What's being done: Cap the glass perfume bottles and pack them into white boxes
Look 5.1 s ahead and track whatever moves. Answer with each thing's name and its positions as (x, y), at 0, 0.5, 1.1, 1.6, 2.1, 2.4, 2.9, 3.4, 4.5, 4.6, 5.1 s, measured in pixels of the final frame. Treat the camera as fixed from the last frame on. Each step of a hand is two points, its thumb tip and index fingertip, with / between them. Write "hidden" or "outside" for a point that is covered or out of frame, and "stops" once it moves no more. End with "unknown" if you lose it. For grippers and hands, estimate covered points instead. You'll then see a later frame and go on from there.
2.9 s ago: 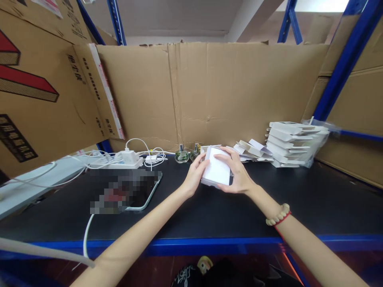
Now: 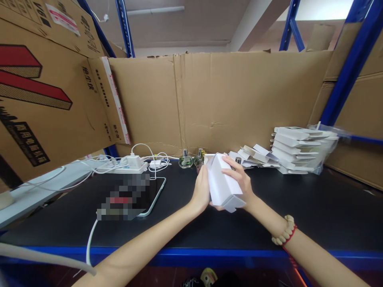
white folded cardboard insert: (224, 183) (246, 160) (245, 158) (239, 159) (217, 157) (219, 157) (215, 161) hidden hidden hidden hidden
white printed perfume box: (209, 160) (216, 172) (218, 170) (222, 177) (217, 174) (219, 174) (219, 178) (202, 193) (216, 176) (216, 176) (212, 173)
clear glass perfume bottle: (238, 163) (238, 163) (238, 163) (238, 163) (238, 163) (238, 163) (238, 163) (238, 163) (241, 173) (241, 172) (233, 173)
left hand: (204, 165)/(213, 168) (215, 172)/(210, 157) (220, 182)/(219, 168) (227, 182)/(223, 174) (214, 170)/(211, 157) (210, 167)/(212, 160) (203, 161)/(206, 164) (204, 158)/(209, 170) (215, 173)/(206, 167) (215, 173)/(206, 166) (211, 170)/(198, 155)
right hand: (212, 199)/(223, 169) (269, 154)/(250, 150) (243, 157)/(250, 151) (229, 166)/(241, 151) (221, 171)/(219, 160) (222, 170)/(223, 161) (221, 175)/(225, 159) (238, 160)/(240, 152) (234, 170)/(236, 159) (233, 170)/(236, 160) (229, 173)/(233, 166)

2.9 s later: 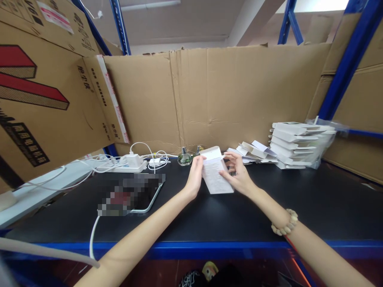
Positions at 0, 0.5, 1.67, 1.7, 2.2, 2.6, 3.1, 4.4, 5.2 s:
white printed perfume box: (217, 174) (199, 189) (213, 172) (214, 172) (210, 169) (210, 169) (214, 173) (219, 176) (221, 174)
clear glass perfume bottle: (232, 168) (232, 168) (238, 168) (238, 168) (231, 169) (234, 170) (240, 155) (223, 165) (223, 168)
left hand: (201, 158)/(205, 161) (202, 154)/(207, 166) (213, 169)/(205, 164) (213, 169)/(205, 163) (209, 166)/(197, 152) (208, 168)/(200, 157) (212, 167)/(201, 159) (217, 175)/(213, 157) (220, 175)/(217, 160)
right hand: (219, 171)/(223, 156) (236, 156)/(238, 148) (232, 167)/(235, 155) (231, 166)/(235, 157) (228, 169)/(231, 162) (229, 173)/(231, 157) (236, 157)/(245, 142) (223, 167)/(228, 148) (220, 164)/(219, 163)

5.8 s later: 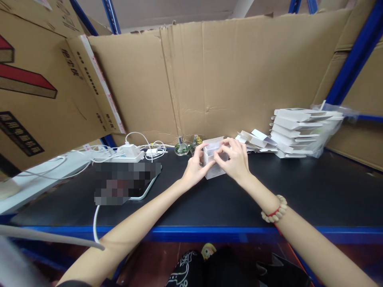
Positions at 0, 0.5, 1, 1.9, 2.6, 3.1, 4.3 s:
left hand: (215, 161)/(207, 145) (207, 160)/(210, 146) (202, 155)/(206, 149) (205, 155)/(207, 152) (207, 158)/(213, 148) (211, 160)/(210, 155) (209, 156)/(211, 155)
right hand: (215, 152)/(218, 156) (224, 148)/(219, 144) (224, 149)/(218, 148) (224, 147)/(219, 155) (218, 151)/(217, 143) (217, 150)/(211, 151) (215, 152)/(211, 153)

